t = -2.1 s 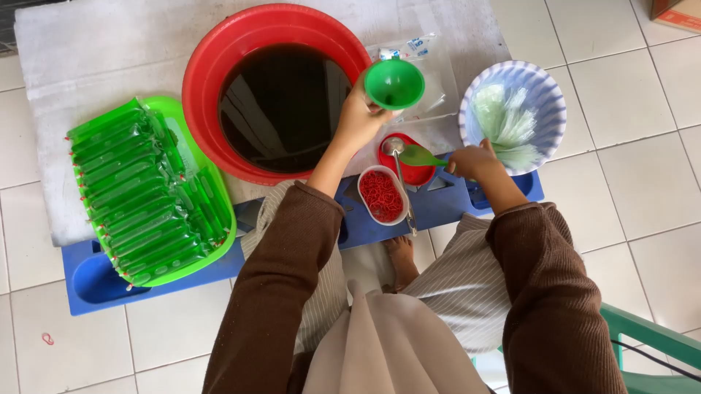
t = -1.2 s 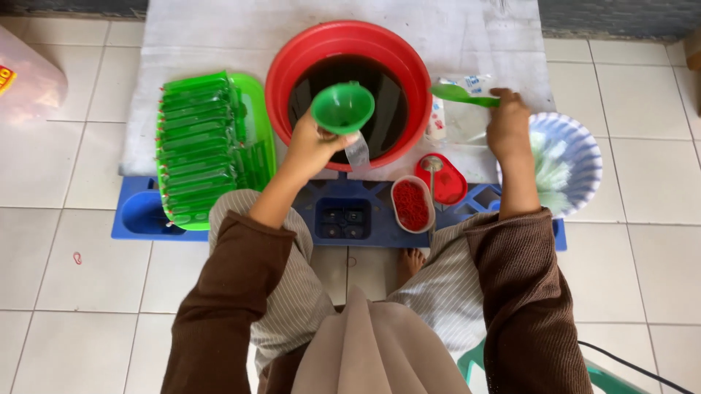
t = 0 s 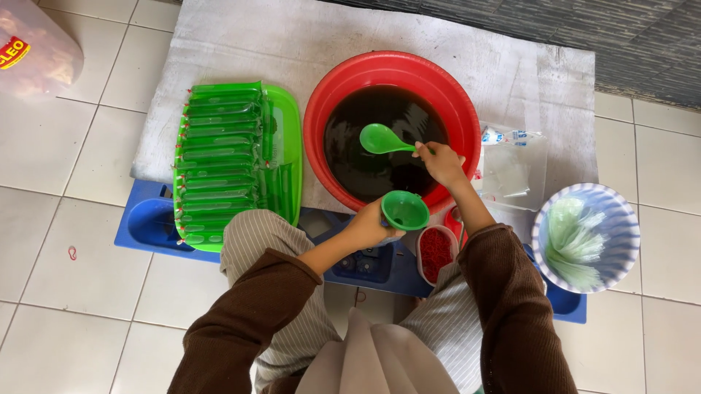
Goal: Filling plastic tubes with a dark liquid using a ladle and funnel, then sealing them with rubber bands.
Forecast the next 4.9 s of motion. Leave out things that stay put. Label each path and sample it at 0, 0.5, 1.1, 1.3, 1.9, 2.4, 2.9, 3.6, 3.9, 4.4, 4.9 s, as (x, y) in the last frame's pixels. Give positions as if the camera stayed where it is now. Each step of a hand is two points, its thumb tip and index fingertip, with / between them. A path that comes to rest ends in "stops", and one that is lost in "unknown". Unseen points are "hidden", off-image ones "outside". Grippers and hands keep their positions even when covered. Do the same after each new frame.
green plastic funnel: (404, 211) (393, 195) (406, 204) (406, 204) (398, 194) (399, 195) (403, 197) (399, 191) (402, 196) (401, 195) (404, 200)
green plastic ladle: (394, 142) (415, 161) (411, 165) (411, 168) (415, 163) (419, 148) (413, 147) (415, 148) (411, 159) (416, 161) (412, 166)
left hand: (406, 232)/(403, 204) (398, 214)/(388, 188) (408, 224)/(403, 193) (405, 226)/(402, 196) (401, 215)/(392, 187) (401, 215)/(393, 188) (404, 218)/(397, 191) (402, 213)/(393, 185) (405, 218)/(396, 192) (404, 215)/(393, 188) (401, 217)/(397, 193)
right hand: (415, 142)/(419, 152) (450, 160)/(451, 165) (434, 167)/(438, 173) (433, 168)/(437, 177) (453, 153)/(450, 167) (442, 164)/(444, 163) (440, 156)/(438, 161) (440, 166)/(442, 161) (436, 167)/(438, 167) (467, 154)/(453, 162) (436, 168)/(441, 171)

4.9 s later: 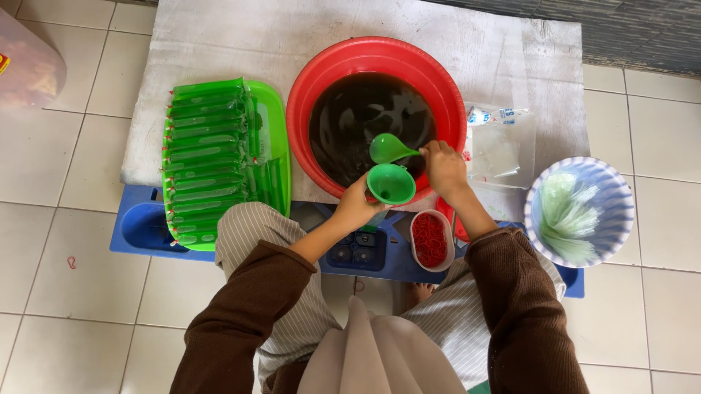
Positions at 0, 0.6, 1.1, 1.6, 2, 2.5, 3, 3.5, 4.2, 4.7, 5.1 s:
green plastic ladle: (399, 150) (393, 131) (399, 127) (395, 142) (400, 147) (400, 156) (396, 131) (400, 136) (401, 139) (407, 142) (403, 160)
right hand: (423, 151)/(429, 153) (432, 129)/(423, 141) (435, 126)/(432, 136) (424, 141)/(425, 150) (445, 123)/(432, 142) (418, 162)/(423, 159) (426, 137)/(426, 139) (441, 124)/(430, 140) (438, 138)/(433, 144) (455, 130)/(449, 139) (421, 157)/(431, 159)

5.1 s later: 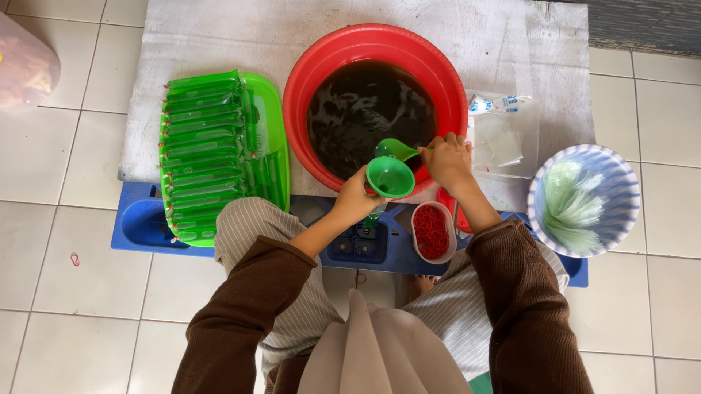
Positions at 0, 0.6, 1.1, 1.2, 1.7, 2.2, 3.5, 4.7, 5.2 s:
green plastic funnel: (390, 177) (384, 163) (385, 167) (385, 164) (381, 158) (382, 162) stops
green plastic ladle: (403, 151) (404, 123) (404, 131) (407, 120) (414, 154) (406, 126) (403, 137) (404, 145) (409, 128)
clear plastic tube sleeve: (372, 218) (379, 196) (376, 201) (376, 200) (373, 203) (375, 197) (373, 201) (371, 202) (377, 198)
left hand: (390, 195)/(382, 169) (389, 183)/(379, 158) (390, 183)/(380, 161) (390, 183)/(379, 160) (386, 177)/(370, 150) (385, 179)/(369, 156) (388, 187)/(374, 160) stops
right hand: (421, 148)/(431, 150) (432, 125)/(435, 132) (438, 127)/(442, 127) (440, 121)/(445, 121) (419, 151)/(426, 152) (433, 126)/(440, 129) (429, 136)/(435, 141) (428, 144)/(434, 149) (447, 122)/(447, 126)

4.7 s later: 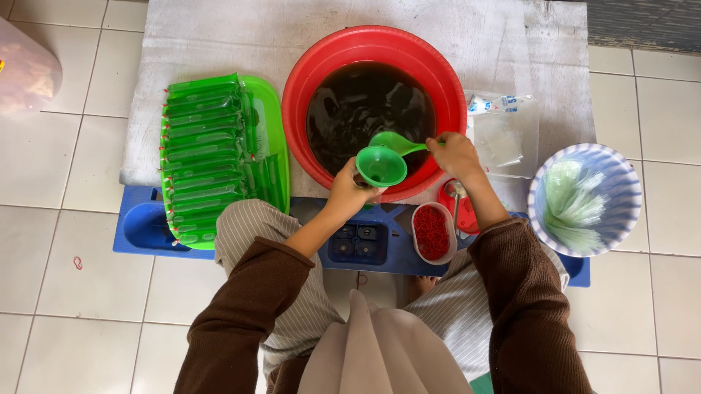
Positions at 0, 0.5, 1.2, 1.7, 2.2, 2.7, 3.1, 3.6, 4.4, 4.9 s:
green plastic funnel: (381, 166) (382, 165) (378, 167) (379, 180) (377, 173) (377, 176) (381, 185) (381, 179) stops
green plastic ladle: (403, 146) (408, 129) (403, 151) (411, 124) (408, 132) (394, 149) (400, 124) (413, 138) (401, 137) (407, 146)
clear plastic tube sleeve: (370, 202) (376, 198) (374, 202) (369, 207) (364, 213) (364, 213) (365, 213) (367, 213) (364, 218) (361, 217)
left hand: (385, 185)/(373, 162) (386, 184)/(376, 161) (386, 188)/(375, 161) (386, 195)/(377, 169) (384, 191)/(373, 166) (384, 192)/(373, 166) (388, 201)/(379, 173) (388, 197)/(376, 168) (385, 200)/(374, 169) (382, 197)/(370, 168)
right hand: (427, 144)/(433, 149) (445, 122)/(445, 125) (419, 145)/(427, 149) (446, 121)/(445, 131) (453, 132)/(449, 136) (412, 148)/(421, 149) (431, 125)/(431, 131) (454, 134)/(456, 139) (430, 134)/(435, 140) (447, 140)/(448, 142)

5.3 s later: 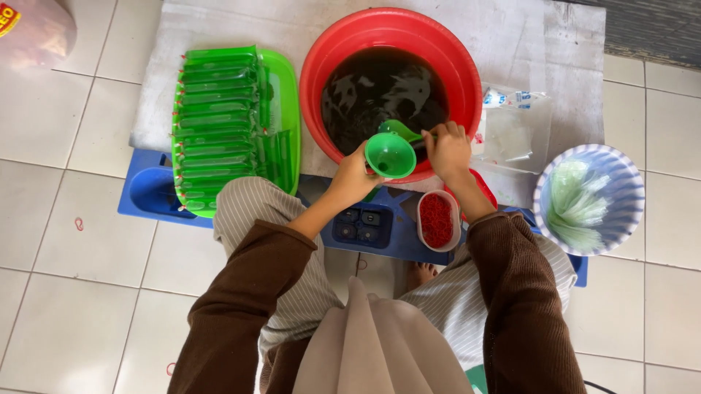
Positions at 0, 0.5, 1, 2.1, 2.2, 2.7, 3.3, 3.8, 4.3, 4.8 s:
green plastic funnel: (390, 155) (389, 158) (394, 160) (398, 152) (413, 150) (490, 177) (522, 179) (490, 200) (522, 195) (522, 195)
green plastic ladle: (407, 135) (422, 107) (437, 117) (471, 129) (508, 140) (497, 203) (497, 195) (498, 184) stops
clear plastic tube sleeve: (372, 194) (372, 197) hidden hidden hidden (461, 210) (470, 209) (478, 209) (477, 187) (451, 174)
left hand: (390, 174)/(384, 145) (385, 172)/(380, 152) (388, 172)/(384, 153) (395, 168)/(389, 138) (403, 165)/(399, 133) (474, 196)/(475, 167) (487, 200)/(490, 160) (493, 197)/(503, 167) (522, 180)/(535, 154) (471, 153)/(471, 144)
right hand: (423, 134)/(434, 135) (454, 111)/(455, 119) (486, 115)/(491, 121) (497, 139)/(503, 134) (531, 144)/(542, 151) (515, 211)/(518, 195) (514, 200)/(525, 194) (500, 202)/(508, 193) (488, 188)/(488, 180) (464, 149)/(463, 148)

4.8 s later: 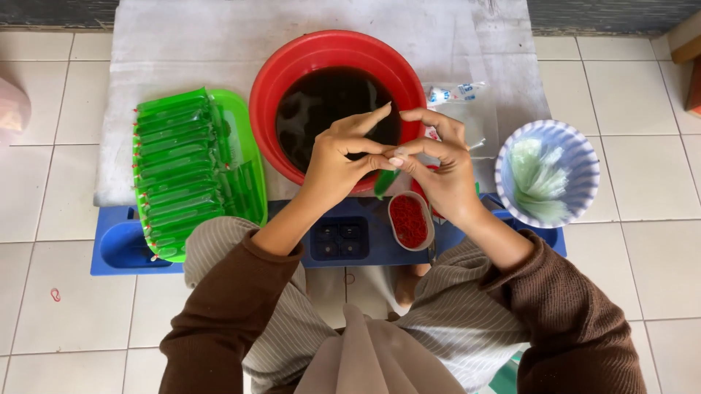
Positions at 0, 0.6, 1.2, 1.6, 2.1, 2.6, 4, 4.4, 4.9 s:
clear plastic tube sleeve: (386, 181) (359, 186) (347, 143) (352, 156) (378, 186) (405, 224) (396, 217) (354, 204) (312, 235)
left hand: (398, 158)/(397, 150) (388, 161)/(385, 153) (365, 119)/(345, 126) (358, 125)/(345, 137) (370, 151)/(358, 163) (420, 213)/(407, 215) (410, 205)/(399, 201) (370, 189)/(358, 197) (337, 217)/(325, 221)
right hand: (392, 155)/(392, 154) (361, 156)/(356, 149) (346, 160)/(361, 121) (345, 151)/(339, 148) (357, 179)/(354, 182) (395, 210)/(388, 211) (420, 208)/(423, 211) (419, 208)/(420, 211) (420, 209)/(427, 206)

